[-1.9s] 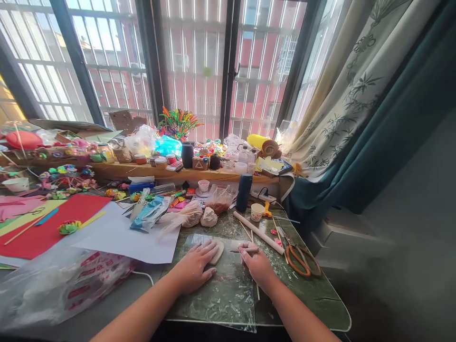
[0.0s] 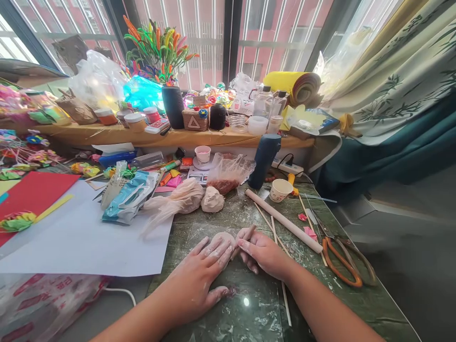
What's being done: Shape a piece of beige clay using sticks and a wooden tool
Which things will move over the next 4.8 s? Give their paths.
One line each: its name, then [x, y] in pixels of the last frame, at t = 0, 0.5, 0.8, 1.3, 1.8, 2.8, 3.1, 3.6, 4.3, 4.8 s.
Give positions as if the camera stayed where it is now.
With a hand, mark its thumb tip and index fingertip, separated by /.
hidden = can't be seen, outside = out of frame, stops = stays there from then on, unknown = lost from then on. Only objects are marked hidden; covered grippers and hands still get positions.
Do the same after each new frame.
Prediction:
wooden-handled clay carving tool: [243, 242] [248, 242] [246, 239] [268, 243] [235, 283] [231, 278] [230, 283] [224, 290] [229, 300] [228, 281]
left hand: [227, 293]/[238, 249] [228, 294]/[238, 248] [229, 293]/[239, 249] [221, 276]/[230, 237] [219, 288]/[238, 243] [212, 279]/[238, 241] [212, 280]/[238, 242] [213, 282]/[238, 243] [217, 286]/[239, 241] [209, 280]/[238, 240]
right hand: [237, 240]/[240, 248] [240, 239]/[243, 246] [238, 240]/[243, 246] [260, 246]/[252, 247] [225, 288]/[226, 277] [225, 280]/[225, 282] [225, 285]/[223, 286] [218, 293]/[219, 295] [211, 309]/[221, 299] [223, 285]/[222, 283]

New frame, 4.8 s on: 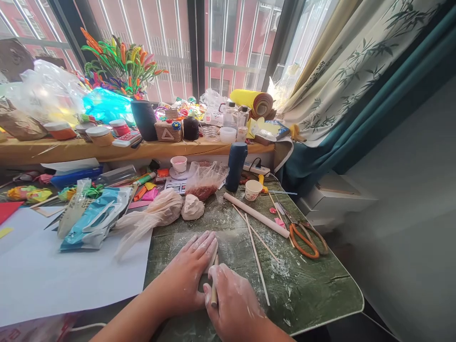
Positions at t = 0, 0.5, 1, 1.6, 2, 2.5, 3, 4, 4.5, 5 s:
wooden-handled clay carving tool: [214, 282] [236, 250] [220, 238] [239, 244] [221, 275] [215, 264] [213, 264] [206, 293] [211, 273] [211, 272]
left hand: [195, 289]/[221, 242] [215, 302]/[222, 242] [216, 301]/[221, 244] [216, 297]/[220, 243] [211, 288]/[221, 244] [205, 280]/[222, 244] [206, 278]/[222, 246] [210, 272]/[222, 243] [208, 278]/[222, 246] [205, 278]/[221, 245]
right hand: [210, 287]/[209, 286] [226, 248]/[225, 255] [215, 244]/[218, 252] [249, 234]/[243, 239] [218, 287]/[214, 274] [213, 293]/[208, 288] [209, 291]/[207, 288] [198, 328]/[198, 317] [211, 288]/[207, 281] [211, 289]/[208, 284]

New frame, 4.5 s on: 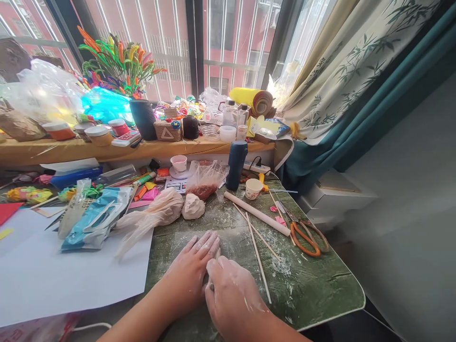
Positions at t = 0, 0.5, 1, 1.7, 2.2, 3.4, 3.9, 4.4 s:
wooden-handled clay carving tool: [212, 272] [212, 270] [212, 267] [212, 272] [212, 280] [238, 257] [241, 239] [241, 239]
left hand: [210, 277]/[223, 245] [207, 277]/[223, 244] [210, 278]/[222, 245] [211, 278]/[223, 244] [209, 273]/[223, 243] [210, 282]/[217, 236] [208, 255]/[204, 236] [207, 254]/[206, 231]
right hand: [213, 287]/[208, 280] [212, 288]/[209, 283] [212, 273]/[212, 275] [210, 284]/[209, 281] [209, 291]/[207, 289] [235, 275]/[227, 264] [231, 271]/[226, 255] [237, 278]/[227, 255]

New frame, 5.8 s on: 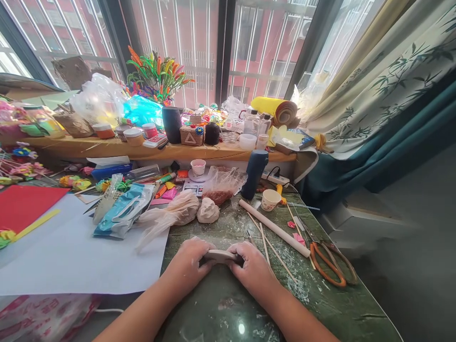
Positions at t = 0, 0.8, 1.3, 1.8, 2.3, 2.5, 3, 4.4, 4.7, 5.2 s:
flat oval slab of beige clay: [221, 256] [222, 266] [220, 249] [220, 258] [220, 261] [220, 262] [221, 258] [225, 263] stops
wooden-handled clay carving tool: [252, 243] [252, 243] [252, 243] [252, 243] [252, 243] [252, 243] [252, 243] [252, 243] [254, 250] [266, 260]
left hand: [211, 263]/[216, 258] [206, 266]/[215, 267] [214, 249]/[213, 243] [219, 264]/[215, 262] [220, 266]/[218, 260] [220, 267]/[218, 264] [217, 265]/[214, 263] [211, 254]/[216, 242] [228, 282]/[234, 244] [228, 286]/[233, 245]
right hand: [231, 262]/[226, 259] [233, 267]/[223, 255] [226, 255]/[226, 247] [223, 264]/[223, 259] [222, 267]/[223, 259] [223, 269]/[226, 261] [225, 264]/[227, 253] [241, 269]/[235, 259] [257, 255]/[247, 243] [252, 255]/[249, 250]

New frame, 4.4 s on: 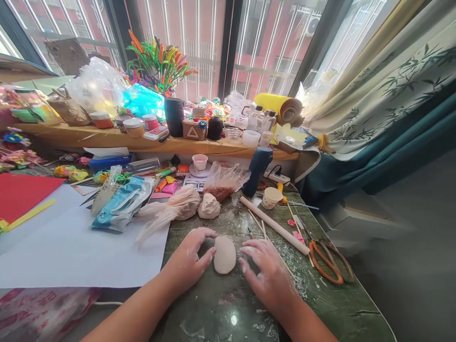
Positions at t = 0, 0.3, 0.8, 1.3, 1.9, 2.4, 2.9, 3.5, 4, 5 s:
wooden-handled clay carving tool: [252, 237] [258, 247] [276, 259] [246, 259] [234, 259] [239, 262] [240, 267] [245, 277] [249, 295] [255, 268]
left hand: [213, 249]/[217, 237] [228, 276]/[235, 240] [229, 280]/[235, 240] [226, 277]/[236, 248] [225, 276]/[236, 252] [230, 275]/[235, 253] [229, 277]/[235, 252] [227, 277]/[236, 252] [225, 277]/[235, 252] [228, 273]/[231, 243]
right hand: [242, 264]/[237, 254] [258, 252]/[248, 239] [255, 251]/[250, 246] [237, 254]/[234, 251] [234, 256]/[230, 252] [237, 257]/[233, 254] [237, 261]/[235, 259] [240, 270]/[235, 269] [244, 284]/[237, 279] [257, 261]/[245, 260]

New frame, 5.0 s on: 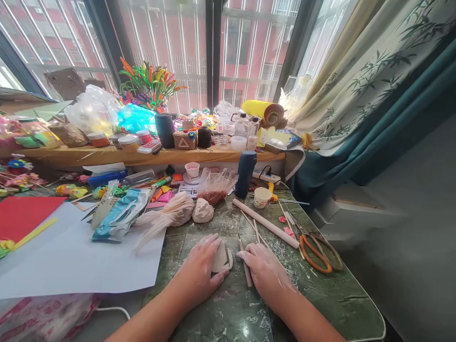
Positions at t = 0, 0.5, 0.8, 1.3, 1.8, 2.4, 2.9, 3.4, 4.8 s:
flat oval slab of beige clay: [222, 257] [222, 257] [222, 257] [222, 257] [222, 257] [222, 257] [217, 256] [216, 255] [219, 227]
wooden-handled clay carving tool: [245, 264] hidden hidden hidden [254, 267] [254, 267] [254, 267] [254, 267] hidden
left hand: [222, 273]/[224, 244] [225, 270]/[225, 243] [225, 268]/[225, 242] [229, 266]/[231, 239] [216, 247]/[217, 232] [200, 233]/[203, 237] [212, 245]/[214, 239] [214, 248]/[218, 243] [216, 218]/[213, 218]
right hand: [249, 259]/[238, 259] [234, 270]/[228, 251] [234, 269]/[232, 253] [235, 265]/[234, 261] [250, 236]/[244, 229] [236, 235]/[231, 229] [225, 256]/[220, 254] [224, 261]/[222, 265] [238, 244]/[235, 229]

